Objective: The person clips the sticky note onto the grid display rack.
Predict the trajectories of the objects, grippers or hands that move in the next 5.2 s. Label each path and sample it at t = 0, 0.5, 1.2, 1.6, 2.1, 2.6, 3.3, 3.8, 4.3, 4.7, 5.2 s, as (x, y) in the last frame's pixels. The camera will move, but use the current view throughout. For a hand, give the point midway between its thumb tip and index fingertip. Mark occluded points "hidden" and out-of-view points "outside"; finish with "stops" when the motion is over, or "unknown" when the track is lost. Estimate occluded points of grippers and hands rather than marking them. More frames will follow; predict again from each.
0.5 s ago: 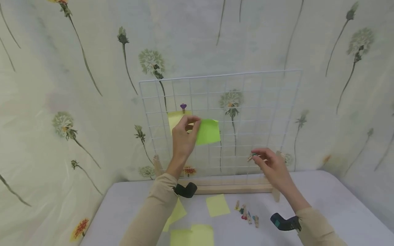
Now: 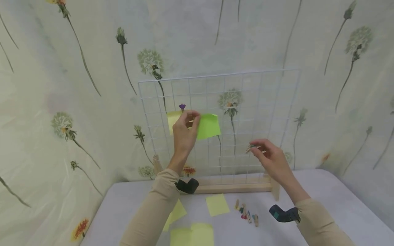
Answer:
green sticky note: (209, 126) (209, 121) (210, 118) (211, 115) (211, 114) (211, 111) (210, 109) (211, 107) stops
wooden clip with teal heart: (250, 149) (246, 141) (240, 133) (237, 126) (232, 120) (225, 113) (222, 104) (219, 100) (217, 94) (214, 92) (211, 91)
left hand: (206, 116) (207, 111) (209, 108) (210, 105) (209, 104) (209, 101) (208, 98) (209, 95) stops
right hand: (257, 146) (253, 139) (247, 132) (243, 125) (239, 120) (234, 112) (230, 103) (227, 98) (225, 93) (223, 91) (220, 90)

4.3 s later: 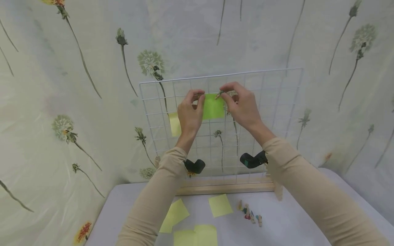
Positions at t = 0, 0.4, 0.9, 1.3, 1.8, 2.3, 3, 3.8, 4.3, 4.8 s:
wooden clip with teal heart: (219, 95) (216, 93) (214, 91) (212, 91) stops
right hand: (227, 93) (225, 91) (223, 90) (222, 89) (219, 88) stops

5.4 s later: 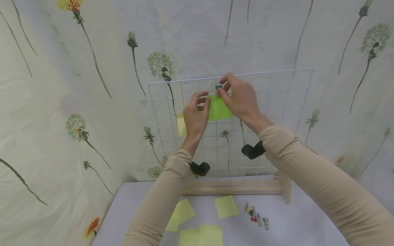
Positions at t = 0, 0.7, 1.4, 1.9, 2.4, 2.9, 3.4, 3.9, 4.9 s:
left hand: (216, 97) (214, 100) (211, 104) (212, 107) (213, 111) (214, 118) (212, 124) (210, 131) (209, 137)
right hand: (226, 88) (235, 96) (236, 104) (240, 111) (244, 117) (250, 128) (251, 138) (253, 146) (257, 161)

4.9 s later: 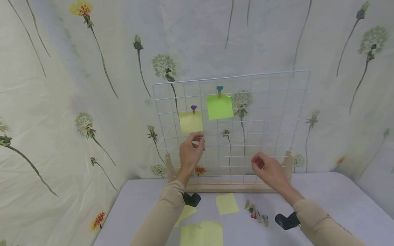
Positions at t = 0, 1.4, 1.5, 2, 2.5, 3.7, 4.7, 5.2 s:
left hand: (211, 137) (212, 161) (212, 163) (216, 171) (219, 183) (223, 192) stops
right hand: (258, 162) (262, 177) (263, 178) (265, 184) (266, 192) (265, 195) (272, 197) (272, 197)

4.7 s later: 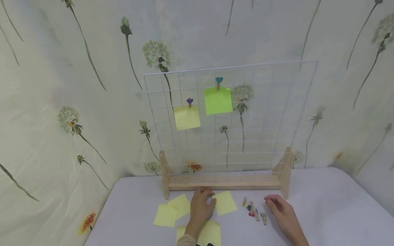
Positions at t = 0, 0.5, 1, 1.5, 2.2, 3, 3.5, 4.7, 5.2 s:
pale yellow sticky note: (225, 203) (225, 203) (225, 203) (225, 204) (223, 202) (219, 199) (216, 198) (221, 192) (227, 183)
wooden clip with light blue decoration: (264, 218) (264, 218) (264, 218) (264, 217) (263, 218) (263, 216) (265, 214) (267, 208) (270, 207)
left hand: (221, 194) (220, 194) (220, 195) (220, 194) (218, 192) (214, 188) (213, 187) (219, 179) (225, 170)
right hand: (271, 196) (271, 195) (273, 199) (267, 210) (266, 210) (266, 211) (269, 211) (272, 202) (273, 202)

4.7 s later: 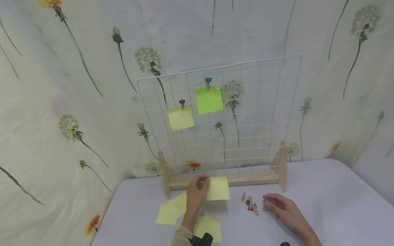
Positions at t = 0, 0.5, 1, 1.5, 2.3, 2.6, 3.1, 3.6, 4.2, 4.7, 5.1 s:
pale yellow sticky note: (218, 188) (223, 179) (227, 169) (230, 165) (236, 152) (237, 145) (237, 139) (238, 135) (242, 130) (242, 128) (243, 124)
wooden clip with light blue decoration: (265, 202) (268, 202) (278, 196) (274, 197) (269, 198) (267, 199) (268, 193) (269, 177) (269, 163) (269, 159) (266, 154)
left hand: (216, 176) (221, 167) (225, 157) (228, 152) (233, 139) (233, 134) (234, 129) (235, 124) (238, 120) (238, 118) (238, 114)
right hand: (270, 197) (271, 197) (277, 192) (275, 191) (277, 191) (276, 191) (278, 187) (277, 173) (278, 159) (276, 156) (273, 150)

